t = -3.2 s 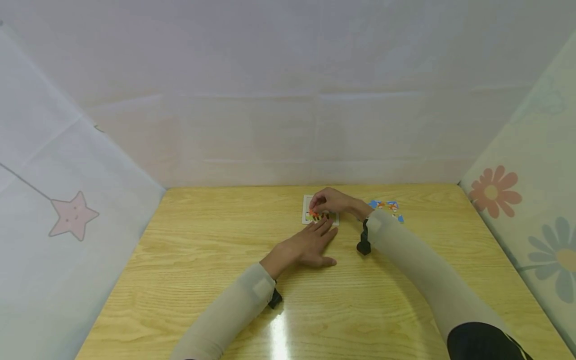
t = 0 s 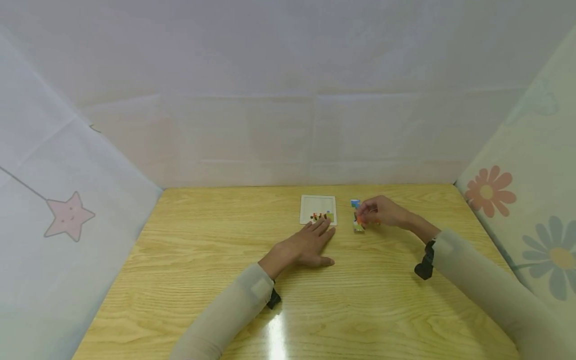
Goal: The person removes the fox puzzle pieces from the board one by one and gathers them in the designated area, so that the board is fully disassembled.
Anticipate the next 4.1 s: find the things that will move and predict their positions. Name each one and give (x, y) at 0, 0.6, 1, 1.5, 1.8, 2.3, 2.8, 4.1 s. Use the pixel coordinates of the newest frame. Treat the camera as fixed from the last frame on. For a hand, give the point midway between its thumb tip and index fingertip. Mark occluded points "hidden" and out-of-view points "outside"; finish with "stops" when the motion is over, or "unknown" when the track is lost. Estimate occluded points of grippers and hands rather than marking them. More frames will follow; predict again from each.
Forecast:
right hand: (352, 218) (356, 222) (356, 223) (356, 223) (353, 221) (337, 211) (323, 205) (311, 209)

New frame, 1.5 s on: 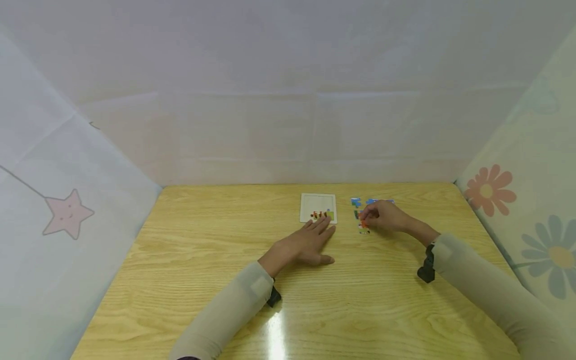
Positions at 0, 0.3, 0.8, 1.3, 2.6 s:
right hand: (356, 222) (353, 219) (337, 210) (323, 203) (311, 208)

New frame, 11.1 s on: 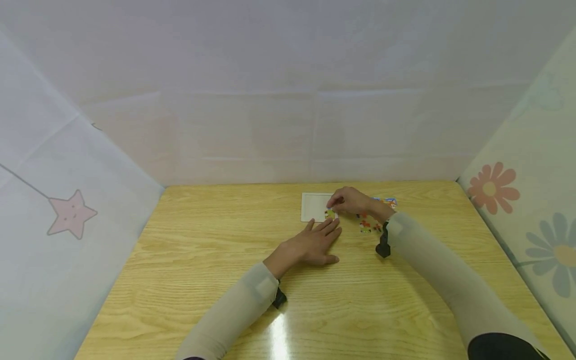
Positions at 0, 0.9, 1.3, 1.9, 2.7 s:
right hand: (322, 208) (323, 209) (324, 205) (334, 203) unknown

